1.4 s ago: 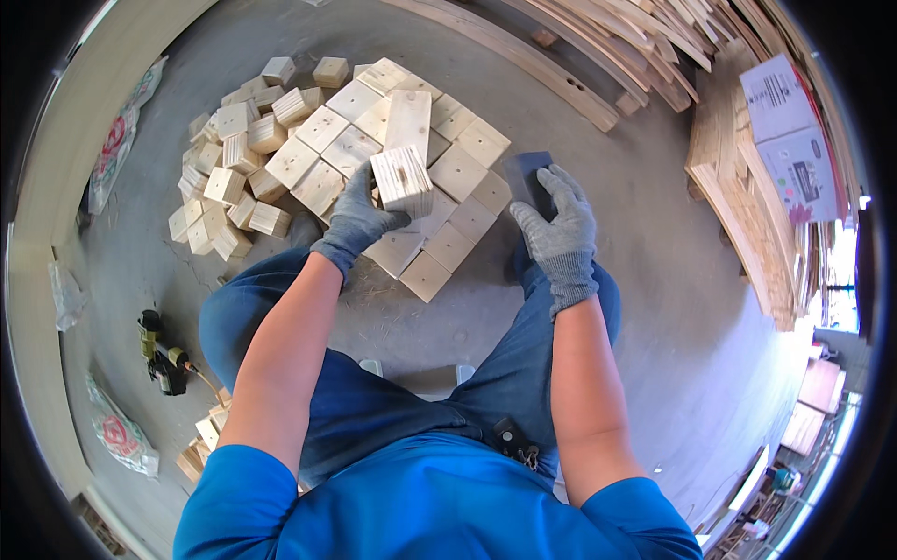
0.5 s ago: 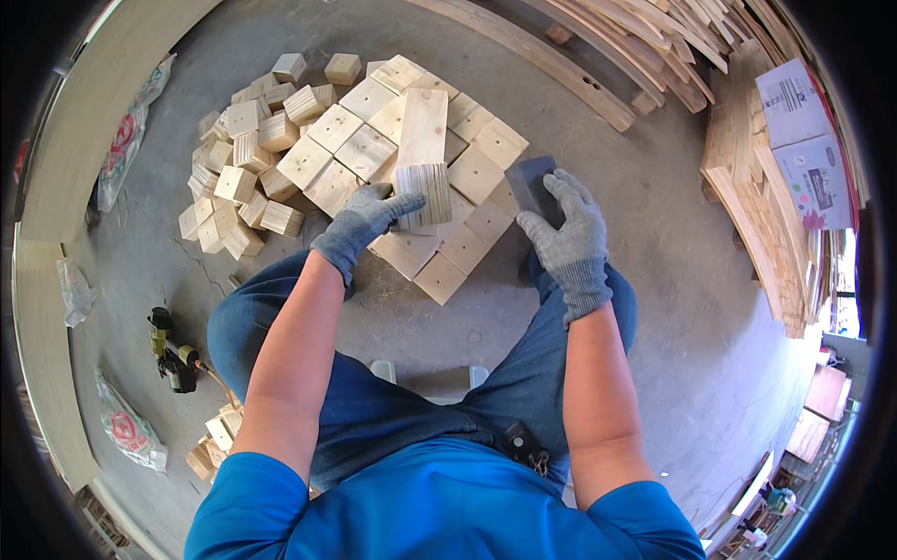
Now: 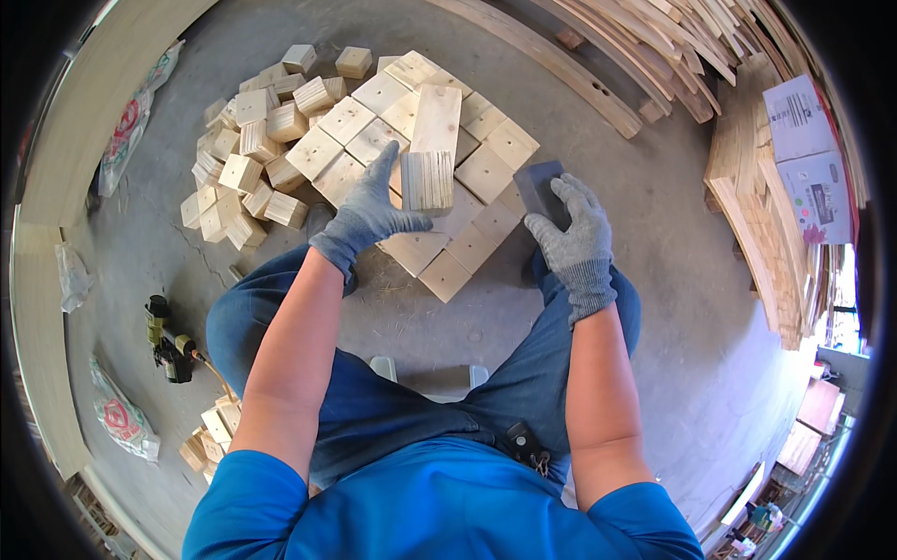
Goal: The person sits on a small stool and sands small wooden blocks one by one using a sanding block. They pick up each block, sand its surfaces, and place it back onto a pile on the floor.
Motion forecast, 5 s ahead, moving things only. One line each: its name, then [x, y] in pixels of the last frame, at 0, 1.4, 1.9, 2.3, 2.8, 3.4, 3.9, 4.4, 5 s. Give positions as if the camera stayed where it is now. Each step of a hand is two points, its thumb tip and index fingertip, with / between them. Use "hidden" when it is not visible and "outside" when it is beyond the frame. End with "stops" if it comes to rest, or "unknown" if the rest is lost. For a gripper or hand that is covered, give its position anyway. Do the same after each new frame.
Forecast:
dark gray sanding block: [544, 195] [443, 142] [479, 251] [515, 244] [519, 243] [511, 241] [510, 241] [510, 241] [491, 231]
left hand: [425, 226]/[388, 147] [444, 232]/[418, 170] [441, 234]/[410, 166] [431, 219]/[408, 147] [451, 211]/[434, 160] [451, 209]/[435, 162] [423, 166]/[428, 156] [350, 164]/[338, 140] [442, 237]/[402, 165]
right hand: [533, 220]/[555, 184] [441, 170]/[447, 130] [472, 283]/[481, 239] [503, 273]/[526, 234] [506, 272]/[529, 235] [500, 270]/[523, 231] [500, 268]/[521, 232] [497, 266]/[520, 228] [479, 260]/[500, 219]

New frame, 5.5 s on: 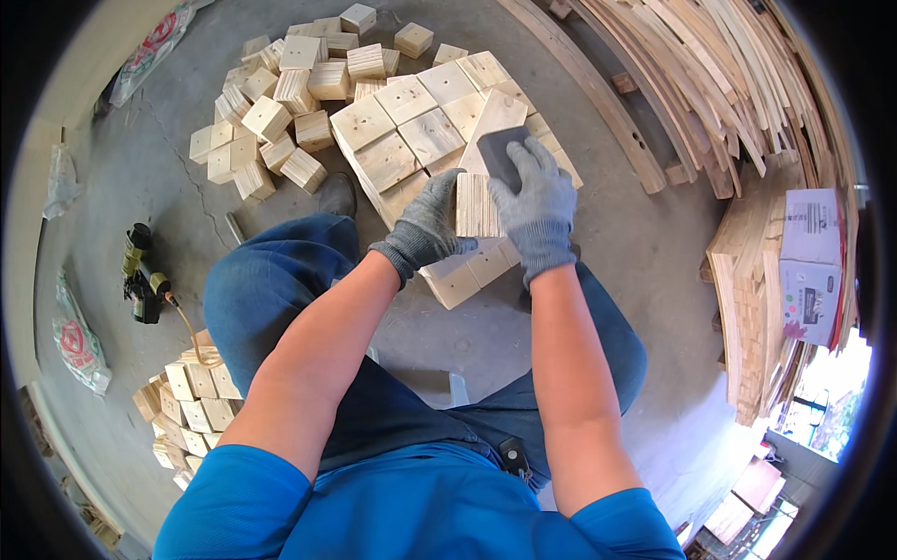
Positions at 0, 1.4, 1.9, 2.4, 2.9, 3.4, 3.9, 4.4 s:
dark gray sanding block: [506, 160] [509, 253] [494, 154] [485, 218] [486, 196] [480, 181] [482, 229] [482, 147]
right hand: [497, 187]/[514, 151] [490, 278]/[511, 238] [481, 184]/[498, 142] [471, 245]/[484, 202] [472, 225]/[488, 183] [469, 209]/[484, 167] [469, 261]/[485, 219] [468, 178]/[484, 138]

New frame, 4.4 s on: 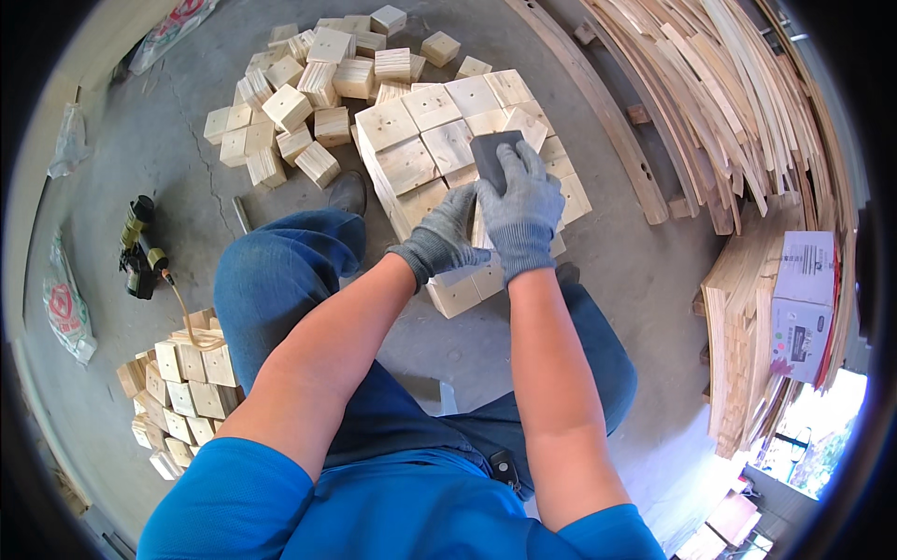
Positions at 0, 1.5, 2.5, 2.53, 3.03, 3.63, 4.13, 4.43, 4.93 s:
dark gray sanding block: [499, 162] [523, 238] [529, 191] [529, 180] [527, 265] [540, 181] [526, 224] [529, 165] [497, 240]
right hand: [483, 190]/[502, 154] [503, 255]/[527, 221] [512, 212]/[536, 177] [514, 199]/[537, 165] [504, 285]/[536, 252] [522, 198]/[551, 170] [508, 245]/[531, 209] [514, 185]/[536, 153] [480, 270]/[499, 229]

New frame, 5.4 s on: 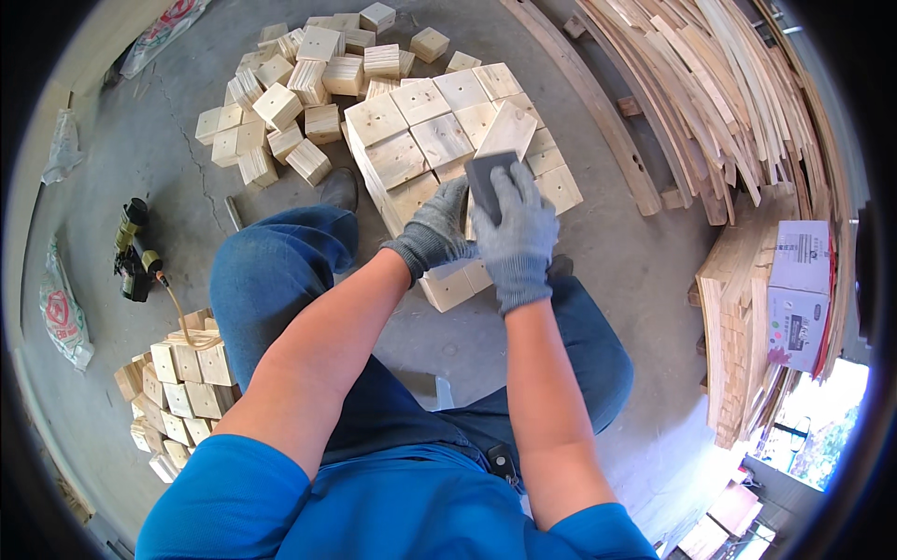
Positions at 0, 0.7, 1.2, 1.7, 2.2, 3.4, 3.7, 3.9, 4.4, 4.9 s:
small wooden cube: [485, 214] [484, 213] [489, 209] [488, 211] [472, 195] [475, 209] [477, 209] [483, 205] [482, 213] [490, 206]
dark gray sanding block: [495, 185] [501, 157] [617, 229] [604, 230] [599, 232] [576, 228] [537, 233] [498, 237] [503, 164] [493, 248]
left hand: [492, 248]/[480, 178] [484, 247]/[473, 181] [478, 246]/[471, 179] [497, 234]/[477, 181] [480, 200]/[452, 189] [465, 251]/[464, 171] [467, 250]/[457, 170] [476, 249]/[466, 174] [481, 247]/[472, 182] [486, 247]/[477, 182]
right hand: [478, 212]/[500, 173] [489, 184]/[505, 147] [600, 246]/[628, 220] [588, 247]/[616, 225] [585, 253]/[612, 227] [562, 252]/[588, 223] [521, 264]/[547, 225] [483, 271]/[503, 231] [491, 190]/[508, 154] [476, 281]/[496, 240]

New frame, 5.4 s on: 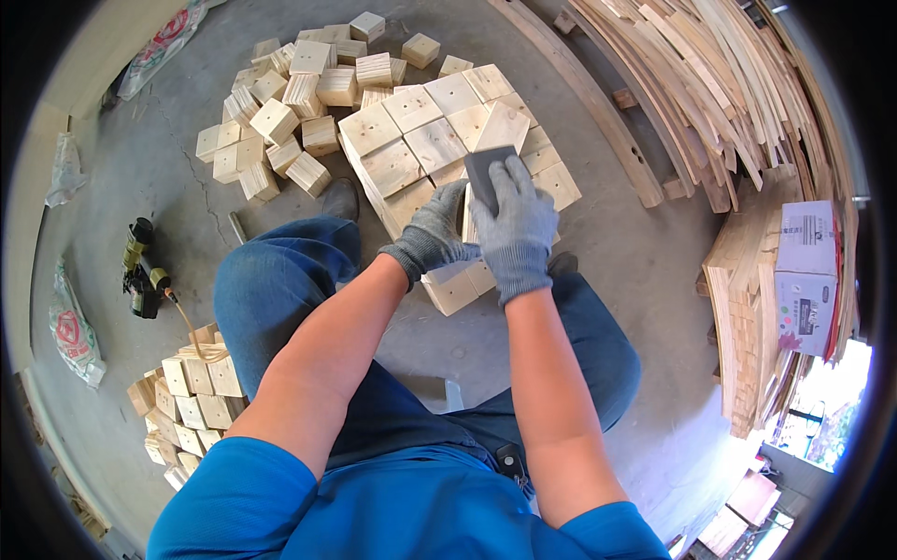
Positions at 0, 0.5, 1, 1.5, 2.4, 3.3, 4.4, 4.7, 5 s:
dark gray sanding block: [493, 179] [483, 223] [482, 209] [469, 183] [483, 215] [490, 222] [505, 184] [515, 176] [516, 262]
right hand: [477, 205]/[497, 168] [468, 254]/[484, 214] [467, 240]/[485, 198] [455, 217]/[471, 175] [469, 246]/[484, 205] [475, 253]/[492, 213] [491, 208]/[508, 172] [497, 200]/[516, 164] [496, 289]/[518, 249]

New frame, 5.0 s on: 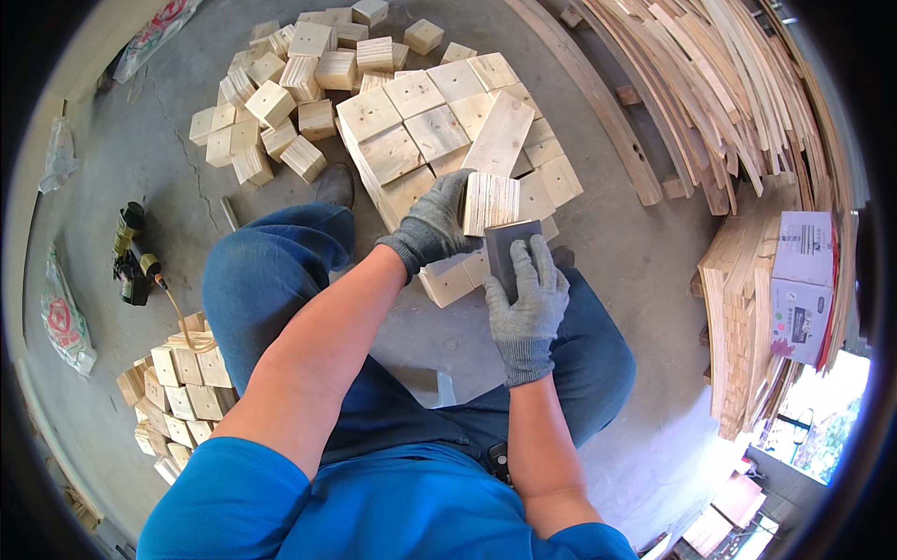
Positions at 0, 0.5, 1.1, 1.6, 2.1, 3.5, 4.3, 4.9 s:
dark gray sanding block: [516, 256] [528, 155] [525, 239] [529, 187] [519, 228] [505, 184] [498, 152] [499, 233]
right hand: [494, 283]/[519, 243] [513, 174]/[537, 142] [503, 259]/[531, 223] [509, 209]/[536, 174] [500, 250]/[525, 215] [488, 210]/[509, 172] [483, 179]/[503, 143] [481, 262]/[499, 221]

